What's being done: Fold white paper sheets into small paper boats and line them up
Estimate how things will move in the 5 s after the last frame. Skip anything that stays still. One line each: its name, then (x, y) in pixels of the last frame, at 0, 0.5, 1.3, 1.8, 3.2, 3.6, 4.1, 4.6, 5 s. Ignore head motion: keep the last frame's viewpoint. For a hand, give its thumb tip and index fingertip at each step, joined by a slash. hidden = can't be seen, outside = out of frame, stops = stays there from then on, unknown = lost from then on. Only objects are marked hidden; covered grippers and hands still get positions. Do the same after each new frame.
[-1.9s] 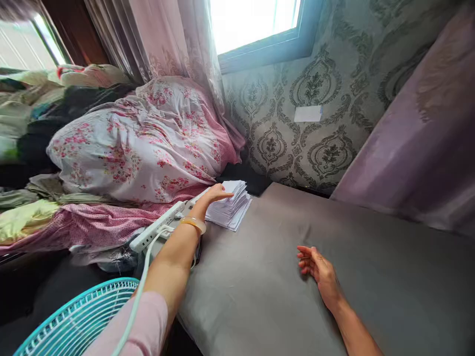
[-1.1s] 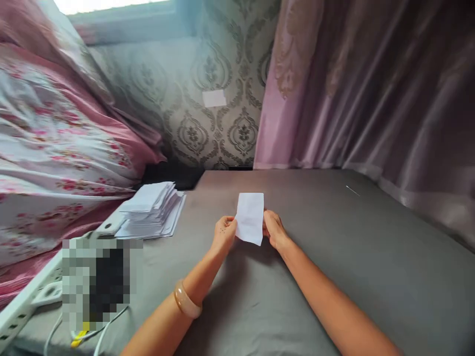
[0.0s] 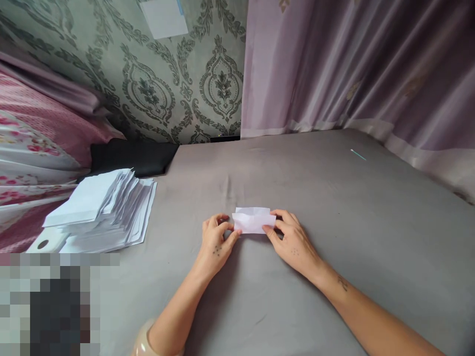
white paper sheet: (253, 221) (252, 219) (248, 215) (247, 214) (246, 217) (252, 218) (258, 216) (262, 225) (260, 228)
left hand: (238, 231)/(238, 234) (235, 227)/(238, 228) (235, 227)/(235, 231) (233, 220)/(230, 227) (253, 245)/(257, 233) (253, 233)/(250, 227) (243, 215)/(246, 216) (239, 233)/(254, 222) (247, 236)/(257, 233)
right hand: (266, 228)/(265, 230) (272, 226)/(268, 228) (268, 222)/(264, 230) (264, 216)/(266, 225) (268, 224)/(252, 211) (269, 224)/(252, 211) (285, 207)/(271, 204) (268, 215)/(264, 209) (263, 238)/(259, 224)

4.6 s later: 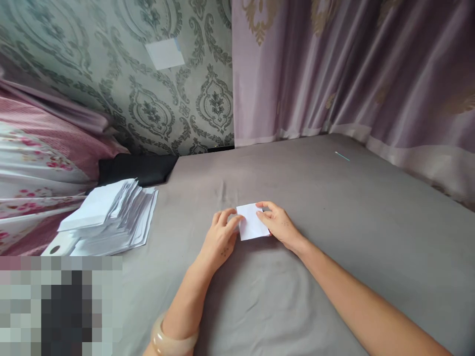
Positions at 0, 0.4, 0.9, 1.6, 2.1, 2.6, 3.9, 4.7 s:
left hand: (232, 230)/(245, 219) (239, 232)/(249, 229) (240, 222)/(240, 226) (240, 220)/(237, 227) (242, 226)/(236, 222) (243, 240)/(246, 241) (234, 237)/(241, 230) (237, 230)/(242, 234)
right hand: (257, 212)/(255, 207) (253, 233)/(250, 221) (258, 216)/(260, 224) (255, 216)/(263, 223) (261, 217)/(263, 213) (252, 235)/(242, 224) (254, 227)/(246, 226) (257, 223)/(257, 229)

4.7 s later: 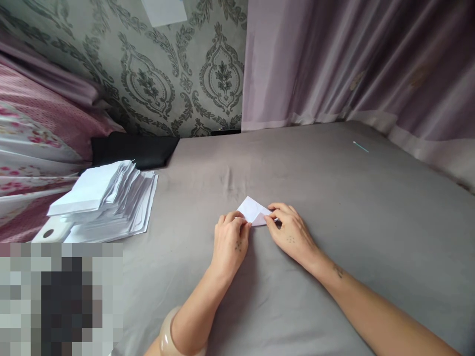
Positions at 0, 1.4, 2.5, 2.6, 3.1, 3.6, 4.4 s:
left hand: (246, 223)/(251, 227) (247, 221)/(242, 209) (236, 240)/(247, 228) (234, 235)/(247, 226) (245, 222)/(247, 227) (244, 214)/(244, 219) (243, 213)/(241, 217)
right hand: (268, 217)/(268, 223) (255, 238)/(252, 223) (270, 233)/(252, 228) (271, 235)/(252, 229) (274, 233)/(254, 230) (278, 230)/(255, 227) (275, 232)/(252, 229)

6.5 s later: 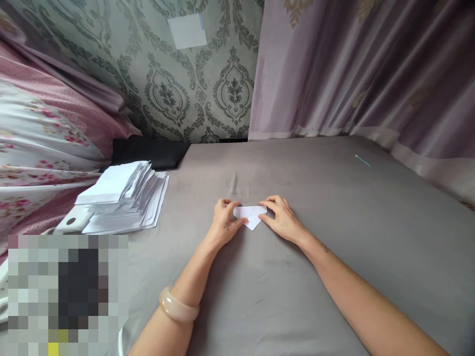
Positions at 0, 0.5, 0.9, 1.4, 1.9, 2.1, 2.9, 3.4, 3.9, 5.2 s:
left hand: (245, 219)/(242, 206) (242, 218)/(244, 211) (242, 213)/(245, 214) (234, 216)/(246, 217) (242, 234)/(244, 228) (246, 222)/(242, 228) (246, 213)/(245, 209) (240, 215)/(244, 218) (238, 216)/(236, 219) (243, 226)/(253, 224)
right hand: (262, 214)/(259, 204) (263, 215)/(255, 202) (260, 211)/(255, 212) (267, 214)/(256, 215) (254, 226)/(246, 214) (256, 222)/(251, 215) (265, 212)/(258, 208) (266, 213)/(260, 216) (264, 211)/(267, 218) (265, 218)/(252, 213)

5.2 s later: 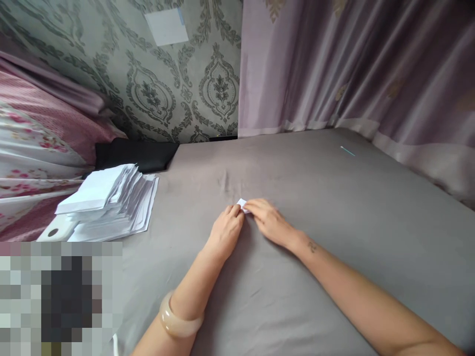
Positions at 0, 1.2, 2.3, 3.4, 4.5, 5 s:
white paper sheet: (243, 205) (245, 205) (250, 211) (245, 216) (251, 224) (249, 229)
left hand: (237, 221)/(246, 219) (242, 213)/(242, 213) (245, 212)/(249, 204) (240, 210)/(240, 206) (248, 213)/(251, 209) (248, 212)/(252, 210)
right hand: (257, 212)/(245, 208) (258, 204)/(245, 201) (257, 214)/(259, 214) (255, 219)/(244, 200) (253, 209)/(248, 212) (254, 214)/(251, 215)

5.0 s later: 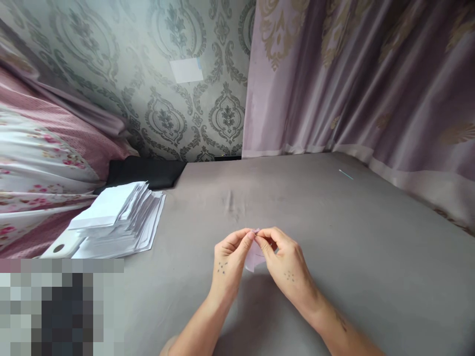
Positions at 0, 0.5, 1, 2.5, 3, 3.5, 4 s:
white paper sheet: (254, 252) (255, 251) (250, 255) (261, 234) (253, 231) (253, 238) (253, 239)
left hand: (254, 235)/(257, 232) (250, 231)/(253, 233) (245, 233)/(248, 236) (257, 240)/(261, 238) (256, 236)/(257, 231) (249, 230)/(252, 226) (253, 233)/(257, 226)
right hand: (259, 236)/(256, 237) (254, 236)/(251, 230) (256, 244)/(243, 231) (261, 233)/(261, 241) (262, 234)/(260, 235) (261, 237)/(249, 225) (258, 234)/(252, 232)

